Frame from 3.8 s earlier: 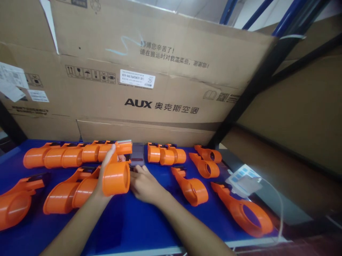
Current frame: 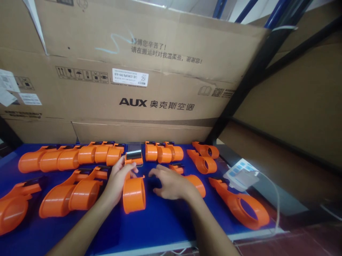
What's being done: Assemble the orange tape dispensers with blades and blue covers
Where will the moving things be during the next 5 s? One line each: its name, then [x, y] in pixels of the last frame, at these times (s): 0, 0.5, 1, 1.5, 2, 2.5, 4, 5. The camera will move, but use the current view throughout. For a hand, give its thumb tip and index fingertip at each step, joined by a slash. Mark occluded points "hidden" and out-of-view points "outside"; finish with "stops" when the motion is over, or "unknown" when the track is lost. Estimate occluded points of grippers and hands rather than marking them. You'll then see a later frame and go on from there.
orange tape dispenser: [134, 187] [135, 188] [137, 192] [137, 191] [137, 190] [137, 190] [119, 181] [140, 184]
blue side cover: hidden hidden [159, 155] [157, 157] [151, 154] [146, 163] [110, 147] [128, 157]
left hand: [136, 162]/[134, 162] [137, 161]/[135, 160] [140, 163]/[138, 161] [140, 163]/[138, 161] [139, 162]/[137, 160] [140, 162]/[138, 160] [112, 147]/[128, 147] [128, 157]/[139, 152]
right hand: [156, 187]/[149, 177] [150, 169]/[145, 163] [155, 154]/[152, 151] [154, 155]/[157, 152] [151, 157]/[149, 151] [146, 165]/[148, 168] [139, 173]/[136, 171] [151, 155]/[150, 154]

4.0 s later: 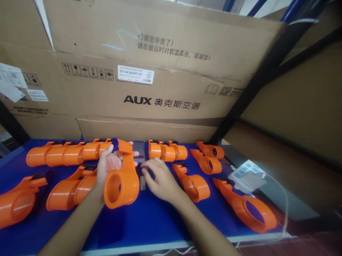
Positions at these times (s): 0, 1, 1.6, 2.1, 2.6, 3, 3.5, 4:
orange tape dispenser: [123, 178] [144, 181] [149, 173] [147, 169] [133, 161] [132, 162] [148, 184] [143, 162]
black plastic blade guard: hidden hidden hidden hidden hidden hidden [139, 154] [123, 145]
blue side cover: [115, 144] [132, 155] [138, 156] [139, 160] hidden hidden hidden hidden
blue side cover: hidden [153, 153] [153, 157] [152, 157] [145, 157] [145, 158] [152, 155] [135, 153]
left hand: [117, 144]/[132, 145] [132, 155]/[143, 150] [140, 159]/[136, 147] [140, 161]/[135, 144] [141, 162]/[133, 149] [140, 161]/[132, 151] [142, 165]/[141, 153] [126, 150]/[129, 150]
right hand: [143, 171]/[140, 169] [156, 154]/[154, 152] [153, 161]/[152, 150] [151, 162]/[150, 149] [143, 177]/[147, 153] [143, 177]/[147, 153] [158, 158]/[148, 166] [145, 185]/[150, 160]

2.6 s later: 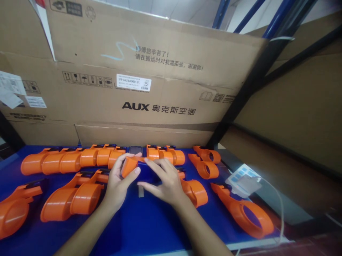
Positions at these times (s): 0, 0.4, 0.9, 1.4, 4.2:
orange tape dispenser: [131, 167] [130, 168] [146, 191] [141, 168] [188, 160]
orange tape dispenser: [205, 168] [205, 168] [205, 168] [205, 168] [223, 153]
black plastic blade guard: hidden hidden [137, 160] [121, 151] hidden
blue side cover: [143, 163] [142, 164] [149, 161] [133, 160] hidden
left hand: [139, 168]/[131, 155] [138, 167]/[130, 158] [139, 171]/[139, 159] [124, 156]/[126, 157] [62, 215]/[79, 203]
right hand: [141, 184]/[145, 159] [141, 184]/[145, 159] [156, 164]/[146, 172] [143, 192]/[148, 166] [227, 151]/[233, 147]

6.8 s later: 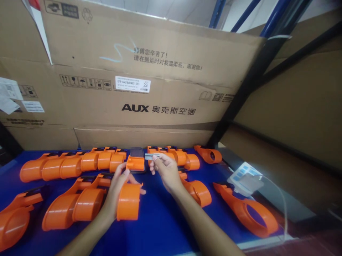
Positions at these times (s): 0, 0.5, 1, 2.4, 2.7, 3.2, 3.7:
orange tape dispenser: [130, 193] [132, 194] [131, 194] [110, 185] [113, 187] [122, 190] [132, 197]
metal blade: [152, 156] [152, 159] [152, 160] [116, 152] [118, 152] [125, 154] [134, 160]
left hand: [130, 169]/[129, 166] [131, 169]/[132, 168] [132, 169]/[133, 168] [106, 160]/[117, 171] [109, 161]/[119, 176] [119, 163]/[127, 179] [131, 170]/[131, 169]
right hand: [153, 155]/[152, 158] [154, 158]/[152, 163] [153, 159]/[151, 163] [132, 185]/[127, 171] [128, 184]/[126, 176] [132, 186]/[133, 184] [154, 161]/[153, 156]

